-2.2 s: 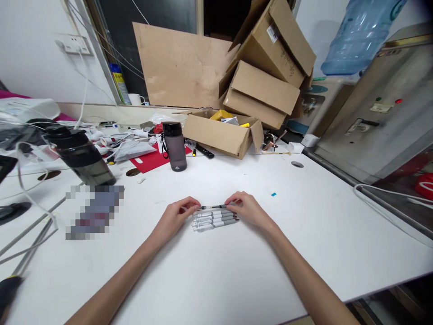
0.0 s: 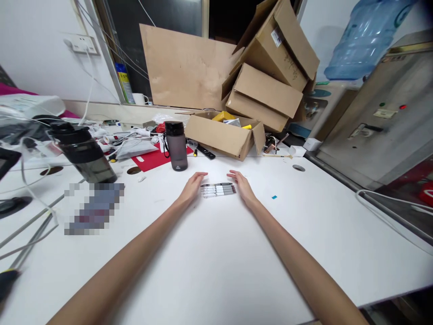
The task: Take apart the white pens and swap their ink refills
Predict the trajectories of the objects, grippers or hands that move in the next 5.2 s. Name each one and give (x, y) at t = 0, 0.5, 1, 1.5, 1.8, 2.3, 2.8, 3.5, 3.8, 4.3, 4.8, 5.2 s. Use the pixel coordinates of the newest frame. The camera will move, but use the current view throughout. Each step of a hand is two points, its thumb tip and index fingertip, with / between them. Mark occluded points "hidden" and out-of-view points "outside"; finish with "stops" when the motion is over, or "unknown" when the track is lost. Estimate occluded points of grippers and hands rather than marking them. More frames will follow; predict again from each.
left hand: (202, 177)/(208, 176) (191, 196)/(192, 204) (192, 196)/(193, 205) (193, 197)/(195, 204) (194, 199)/(198, 205) (194, 201)/(200, 204) (194, 201)/(201, 204) (194, 198)/(201, 201) (196, 194)/(200, 205) (195, 200)/(197, 201) (196, 202)/(200, 197) (197, 204)/(202, 198)
right hand: (237, 172)/(230, 172) (244, 190)/(238, 189) (244, 189)/(238, 189) (243, 190)/(238, 189) (244, 190)/(238, 189) (244, 191)/(238, 190) (244, 193)/(238, 192) (244, 195)/(238, 193) stops

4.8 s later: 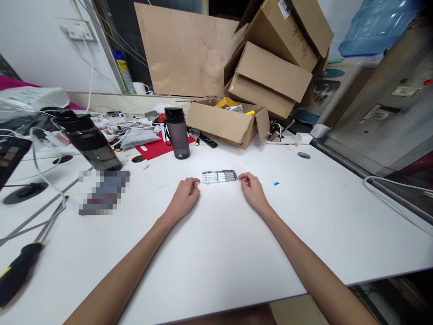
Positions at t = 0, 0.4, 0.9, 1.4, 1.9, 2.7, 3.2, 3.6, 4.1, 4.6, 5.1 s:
left hand: (197, 187)/(201, 183) (198, 189)/(203, 184) (200, 188)/(205, 184) (202, 188)/(207, 178) (208, 185)/(203, 177) (211, 187)/(215, 186) (211, 186)/(215, 191) (211, 186)/(212, 194) (211, 183)/(213, 189) stops
right hand: (244, 183)/(238, 179) (243, 183)/(238, 179) (244, 183)/(238, 179) (244, 179)/(241, 174) (232, 181)/(231, 179) (234, 186)/(230, 194) (237, 187)/(231, 194) (234, 187)/(227, 191) (227, 187)/(225, 184) stops

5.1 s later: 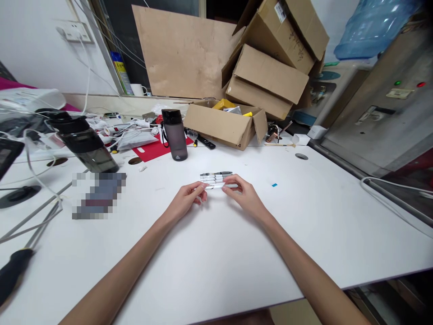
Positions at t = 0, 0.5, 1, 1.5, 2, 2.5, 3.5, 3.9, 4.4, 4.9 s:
grey pen grip tip: (231, 185) (232, 182) (236, 177) (241, 173) (247, 171) (235, 188) (238, 188) (250, 181) (249, 175) (247, 175)
thin ink refill: hidden hidden hidden (229, 177) (228, 177) (227, 180) (227, 180) (235, 171) (237, 165) (233, 167)
left hand: (207, 185)/(211, 193) (207, 184)/(212, 193) (207, 182)/(211, 189) (205, 182)/(209, 185) stops
right hand: (225, 187)/(224, 184) (228, 184)/(225, 183) (232, 181)/(232, 176) (238, 174)/(239, 170) (244, 171)/(245, 169) (236, 175)/(232, 188) (237, 174)/(236, 186) (250, 166)/(250, 178) (249, 168)/(248, 167) (248, 169)/(247, 167)

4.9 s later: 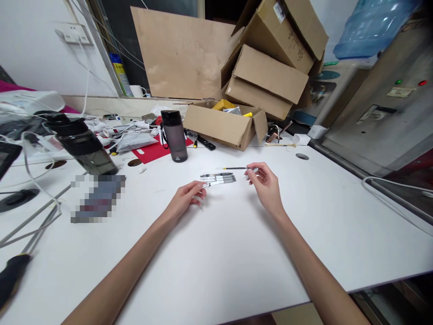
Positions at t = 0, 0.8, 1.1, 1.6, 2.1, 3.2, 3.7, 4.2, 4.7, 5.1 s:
grey pen grip tip: (248, 177) (248, 177) (249, 177) (249, 177) (256, 178) (260, 183) (252, 179) (250, 182) (251, 183) (252, 186)
thin ink refill: (233, 168) (233, 167) (234, 167) (234, 167) (241, 166) (242, 171) (238, 167) (236, 169) (235, 168) (235, 177)
right hand: (249, 170)/(248, 168) (250, 170)/(249, 168) (250, 170)/(249, 168) (250, 169)/(248, 170) (257, 165)/(255, 175) (261, 164)/(256, 184) (252, 167)/(250, 175) (249, 171)/(248, 170) (250, 169)/(248, 175) (248, 169)/(246, 183)

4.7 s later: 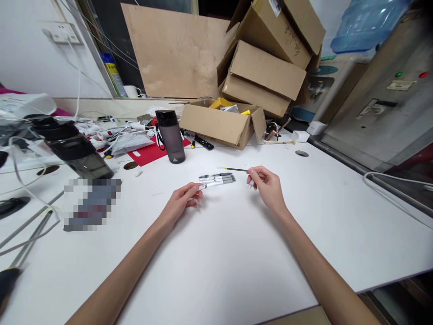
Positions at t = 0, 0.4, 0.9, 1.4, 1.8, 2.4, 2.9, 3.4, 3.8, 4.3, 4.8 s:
white pen: (210, 185) (209, 184) (210, 184) (213, 185) (214, 188) (215, 187) (213, 184) (215, 187) (216, 188) stops
grey pen grip tip: (252, 183) (252, 186) (249, 189) (245, 191) (238, 195) (236, 195) (242, 178) (235, 183) (230, 187) (229, 190) (227, 190)
thin ink refill: (235, 169) (234, 177) (232, 180) (227, 182) (223, 186) (223, 186) (226, 182) hidden hidden hidden hidden
left hand: (199, 185)/(205, 188) (198, 183)/(204, 186) (199, 185)/(205, 187) (202, 187)/(208, 188) (206, 191)/(209, 190) (205, 190)/(209, 188) (201, 187)/(206, 185) (205, 190)/(209, 188) (207, 192)/(210, 191) stops
right hand: (250, 169)/(248, 176) (248, 170)/(246, 183) (245, 172)/(244, 185) (240, 176)/(241, 187) (232, 184)/(230, 189) (233, 182)/(228, 186) (242, 176)/(242, 175) (233, 184)/(232, 182) (229, 187)/(229, 186) (233, 184)/(228, 187) (231, 188)/(227, 185)

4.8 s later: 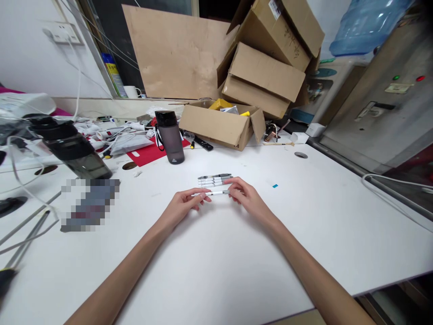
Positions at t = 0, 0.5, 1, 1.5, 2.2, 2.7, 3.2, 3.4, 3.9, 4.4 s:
white pen: (216, 192) (216, 191) (216, 192) (217, 193) (220, 193) (247, 189) (249, 187) stops
grey pen grip tip: (226, 191) (227, 190) (226, 191) (227, 193) (233, 197) (237, 200) (238, 196) stops
left hand: (207, 194)/(211, 192) (207, 194)/(211, 192) (207, 194)/(212, 192) (208, 194)/(211, 194) (213, 197)/(216, 199) (202, 195)/(190, 205) (204, 199)/(192, 208) stops
right hand: (230, 189)/(225, 186) (230, 187)/(223, 186) (230, 188)/(223, 187) (230, 187)/(226, 189) (229, 183)/(223, 188) (264, 167)/(268, 178) (270, 167)/(272, 178) (268, 168)/(273, 178) (270, 166)/(274, 177) (272, 165)/(275, 176)

